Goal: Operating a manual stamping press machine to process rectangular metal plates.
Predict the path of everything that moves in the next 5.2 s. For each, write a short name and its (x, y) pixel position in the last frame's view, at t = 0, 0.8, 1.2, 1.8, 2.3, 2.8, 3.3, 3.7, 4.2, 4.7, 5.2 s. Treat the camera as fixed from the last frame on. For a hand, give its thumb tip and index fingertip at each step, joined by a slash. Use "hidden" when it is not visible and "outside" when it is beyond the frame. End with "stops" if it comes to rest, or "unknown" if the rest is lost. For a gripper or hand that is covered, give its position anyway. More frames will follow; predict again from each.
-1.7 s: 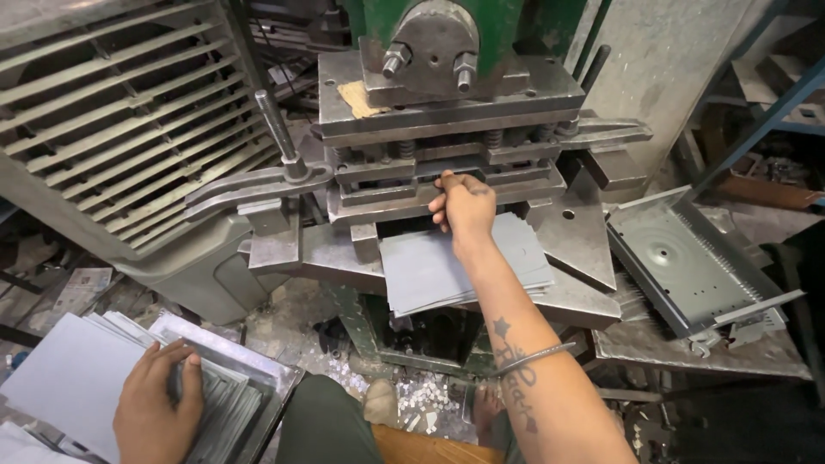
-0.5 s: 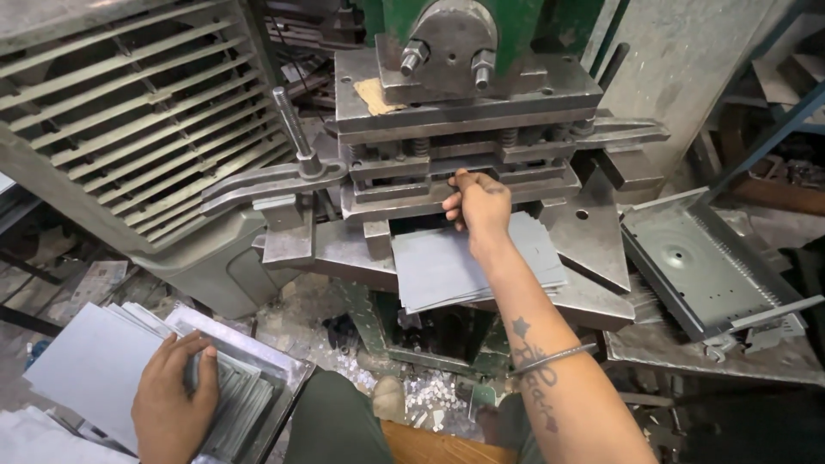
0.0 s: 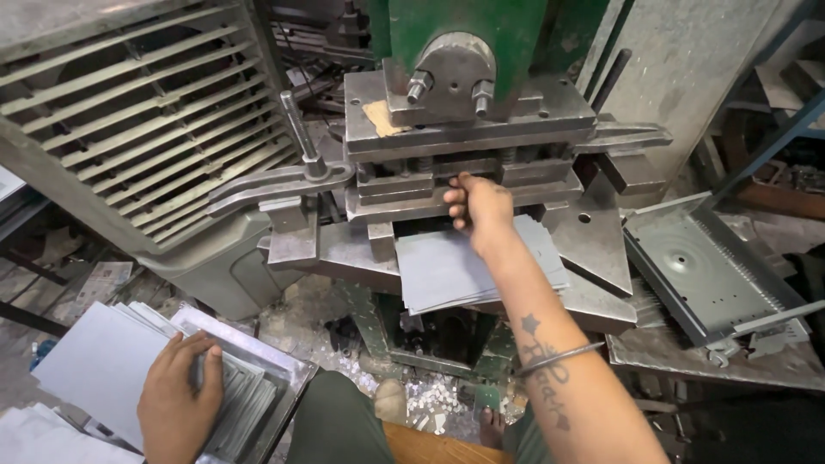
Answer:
grey rectangular metal plate: (467, 177) (459, 271) (459, 269) (459, 269) (459, 269) (459, 269) (459, 269) (459, 269) (459, 269) hidden hidden
grey rectangular metal plate: (110, 367) (110, 367) (115, 381) (444, 217) (448, 180) (467, 176) (465, 176) (465, 178) (464, 176) (485, 253) (454, 271)
left hand: (214, 356)/(210, 351) (161, 371)/(121, 343) (210, 416)/(184, 379) (358, 233)/(382, 225) (351, 220)/(371, 226) (204, 356)/(193, 346) (203, 356)/(190, 346) (203, 357)/(191, 348) (204, 358)/(194, 348) (202, 356)/(194, 349) (214, 419)/(191, 391)
right hand: (468, 176)/(456, 182) (484, 299)/(476, 317) (461, 327)/(452, 344) (456, 285)/(447, 265) (444, 188)/(436, 191) (472, 179)/(460, 179) (472, 177)/(456, 184) (470, 176)/(455, 183) (469, 179)/(457, 182) (492, 285)/(479, 290) (487, 305)/(473, 326)

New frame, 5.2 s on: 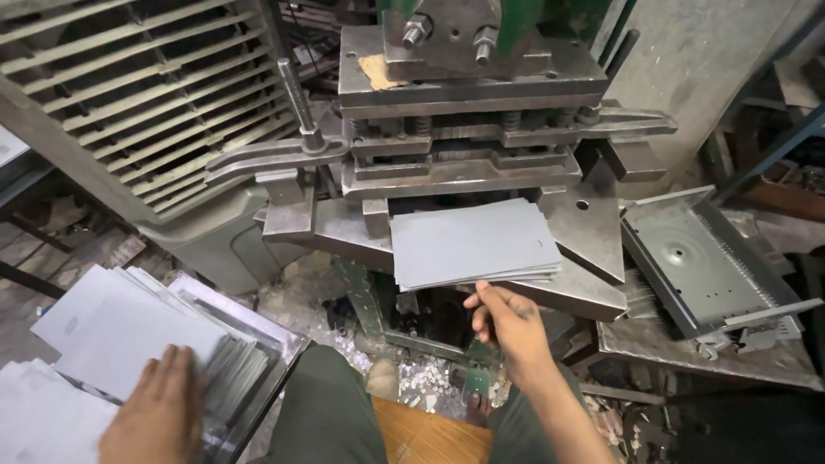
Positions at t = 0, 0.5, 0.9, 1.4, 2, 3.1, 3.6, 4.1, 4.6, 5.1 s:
grey rectangular metal plate: (126, 335) (378, 233) (468, 167) (466, 154) (462, 152) (463, 189) (450, 250) stops
grey rectangular metal plate: hidden (104, 324) (104, 324) (104, 324) (104, 324) (104, 324) (104, 324) (73, 347) (399, 222) (473, 183)
left hand: (208, 384)/(186, 355) (282, 251)/(293, 246) (390, 170)/(398, 181) (201, 281)/(202, 278) (193, 308)/(181, 304) (191, 310)/(182, 306) (149, 303)/(126, 297) (182, 394)/(155, 342) (328, 234)/(351, 228) (404, 182)/(409, 190)
right hand: (484, 286)/(468, 305) (437, 295)/(426, 282) (472, 192)/(463, 199) (445, 158)/(437, 164) (475, 152)/(461, 160) (481, 221)/(474, 227) (472, 294)/(462, 316) (471, 369)/(465, 382) (448, 303)/(436, 285) (483, 201)/(477, 208)

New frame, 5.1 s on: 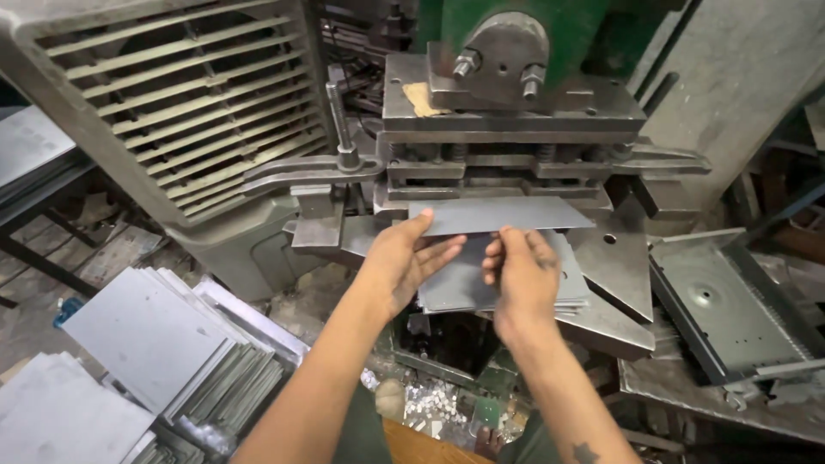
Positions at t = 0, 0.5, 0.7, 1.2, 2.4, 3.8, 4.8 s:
grey rectangular metal plate: (500, 214) (474, 190) (474, 186) (480, 180) (494, 186) (504, 229) (487, 280)
grey rectangular metal plate: (144, 338) (144, 338) (144, 338) (144, 338) (144, 338) (144, 338) (123, 350)
left hand: (429, 207)/(433, 215) (385, 226)/(400, 231) (293, 255)/(309, 254) (239, 324)/(234, 317) (237, 328)/(229, 326) (237, 327)/(229, 325) (184, 413)/(175, 360)
right hand: (506, 230)/(499, 238) (478, 199)/(472, 201) (473, 195)/(468, 196) (489, 193)/(483, 192) (492, 187)/(484, 188) (503, 264)/(498, 270) (478, 402)/(470, 411)

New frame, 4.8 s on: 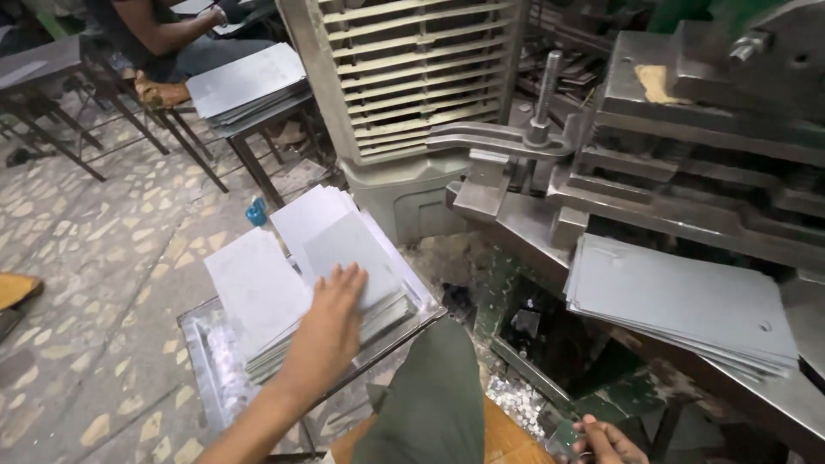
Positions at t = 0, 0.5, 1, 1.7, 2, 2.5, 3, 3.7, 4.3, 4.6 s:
grey rectangular metal plate: (335, 245) (695, 244) (718, 205) (752, 201) (760, 203) (767, 200) (771, 203) (782, 225) (738, 292) (738, 292)
grey rectangular metal plate: hidden (346, 242) (346, 242) (346, 242) (346, 242) (346, 242) (346, 242) (346, 242) (347, 253) (384, 234)
left hand: (354, 313)/(359, 268) (576, 228)/(590, 229) (564, 222)/(579, 226) (395, 256)/(386, 249) (395, 258)/(385, 249) (393, 257)/(385, 250) (392, 258)/(383, 251) (393, 260)/(386, 253) (377, 335)/(362, 281) (331, 250)/(334, 246)
right hand: (588, 426)/(575, 430) (660, 330)/(647, 306) (684, 217)/(670, 218) (738, 207)/(710, 212) (723, 209)/(706, 210) (723, 213)/(708, 206) (722, 208)/(704, 207) (713, 251)/(703, 253) (642, 369)/(624, 381) (615, 393)/(593, 404)

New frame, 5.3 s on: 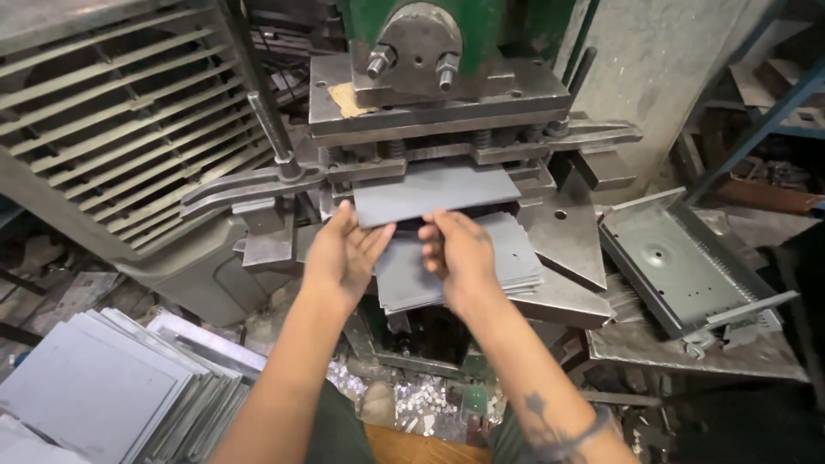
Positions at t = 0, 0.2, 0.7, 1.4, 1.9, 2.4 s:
grey rectangular metal plate: (436, 192) (439, 174) stops
left hand: (342, 201)/(363, 208) (298, 259)/(323, 255) (168, 363)/(159, 348) stops
right hand: (441, 212)/(428, 217) (429, 185)/(418, 192) (450, 173)/(435, 180) (436, 177)/(426, 186) stops

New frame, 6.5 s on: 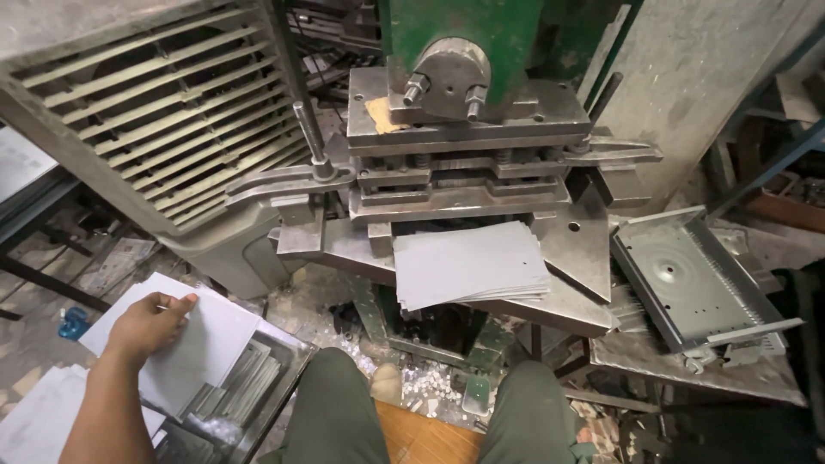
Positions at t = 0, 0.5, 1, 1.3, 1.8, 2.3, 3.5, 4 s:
grey rectangular metal plate: (187, 333) (160, 348) (154, 333) (343, 230) (454, 200) (451, 190) (470, 184) (470, 187)
left hand: (192, 296)/(182, 318) (268, 345)/(214, 322) (127, 353)/(137, 382) (252, 265)/(264, 258) (375, 195)/(390, 209) (287, 266)/(297, 265) (254, 314)/(245, 307) (255, 315)/(247, 305)

